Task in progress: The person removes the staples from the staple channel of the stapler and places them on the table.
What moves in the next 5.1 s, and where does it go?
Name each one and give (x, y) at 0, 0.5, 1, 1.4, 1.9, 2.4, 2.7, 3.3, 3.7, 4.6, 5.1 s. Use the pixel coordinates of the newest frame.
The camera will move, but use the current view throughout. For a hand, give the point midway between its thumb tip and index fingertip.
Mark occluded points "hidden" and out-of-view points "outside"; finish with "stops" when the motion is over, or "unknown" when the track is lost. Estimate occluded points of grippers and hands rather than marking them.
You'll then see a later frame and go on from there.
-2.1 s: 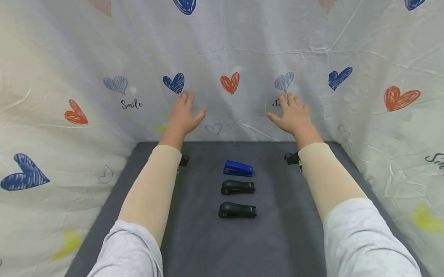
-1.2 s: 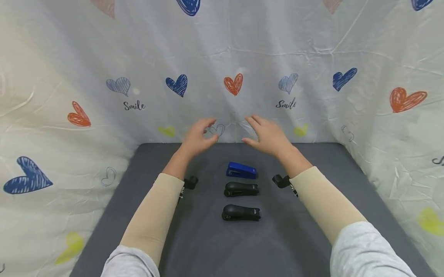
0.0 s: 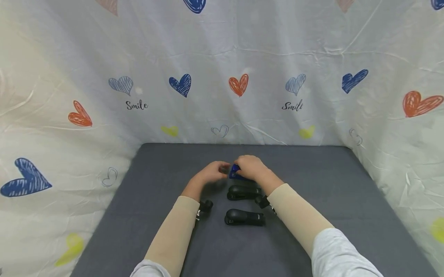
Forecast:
blue stapler: (239, 172) (237, 171) (240, 170) (245, 173) (249, 173) (252, 174) stops
right hand: (234, 169) (233, 171) (234, 168) (240, 162) (249, 158) (261, 158) (267, 158) (280, 166) (283, 169) (272, 162) (257, 166)

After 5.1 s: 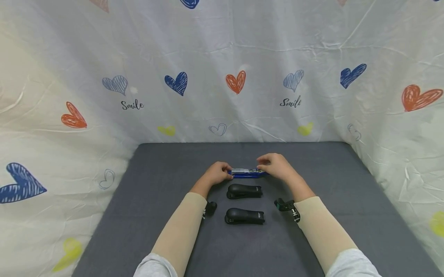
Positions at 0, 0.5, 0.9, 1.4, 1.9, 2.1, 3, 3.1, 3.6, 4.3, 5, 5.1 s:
silver staple strip: hidden hidden hidden (242, 170) (243, 170) (246, 168) (259, 161) (261, 160) (273, 159) (289, 163) (293, 171) (293, 172)
right hand: (256, 163) (247, 172) (246, 173) (245, 169) (245, 168) (247, 166) (261, 160) (263, 160) (274, 158) (292, 162) (296, 170) (295, 171)

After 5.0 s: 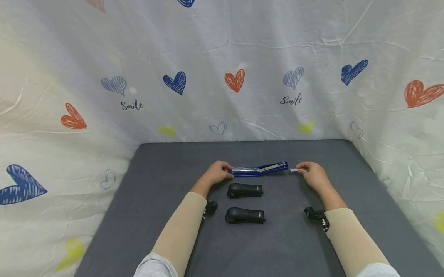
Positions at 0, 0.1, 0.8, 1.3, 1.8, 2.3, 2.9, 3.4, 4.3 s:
right hand: (297, 169) (296, 170) (295, 172) (293, 163) (282, 153) (262, 150) (243, 164) (240, 170) (235, 167)

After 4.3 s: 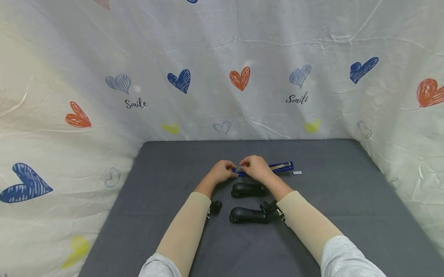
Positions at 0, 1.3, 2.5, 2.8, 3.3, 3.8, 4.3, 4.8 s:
silver staple strip: (239, 167) (257, 160) (294, 158) (302, 162) (309, 172) stops
left hand: (237, 172) (236, 172) (236, 172) (236, 172) (236, 172) (236, 172) (230, 170) (228, 186)
right hand: (239, 166) (259, 159) (296, 158) (305, 161) (312, 171) (312, 172) (311, 164) (302, 156)

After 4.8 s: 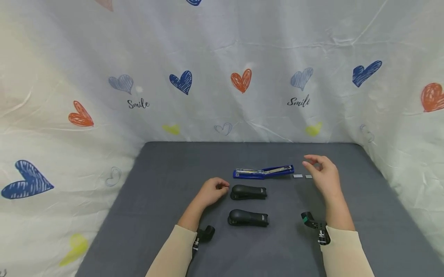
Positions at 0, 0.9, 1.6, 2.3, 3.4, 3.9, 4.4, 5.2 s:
black stapler: (249, 192) (236, 193) (240, 190) (254, 192) (262, 192) stops
left hand: (227, 188) (235, 195) stops
right hand: (303, 159) (232, 192) (236, 185) (268, 179) (288, 185) (277, 174) (255, 188) (251, 194)

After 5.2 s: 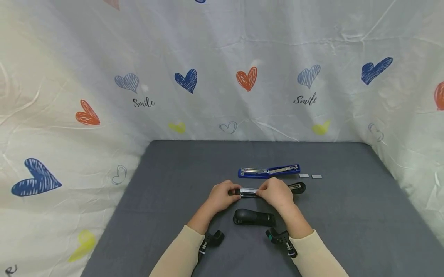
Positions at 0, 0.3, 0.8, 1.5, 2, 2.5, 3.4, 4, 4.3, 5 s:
silver staple strip: (254, 190) (254, 190) (256, 187) (287, 184) (309, 182) (314, 189) (308, 194) stops
right hand: (256, 193) (253, 190) (257, 186) (290, 183) (312, 182) (316, 191) (311, 195) (297, 177) (279, 175) (248, 188)

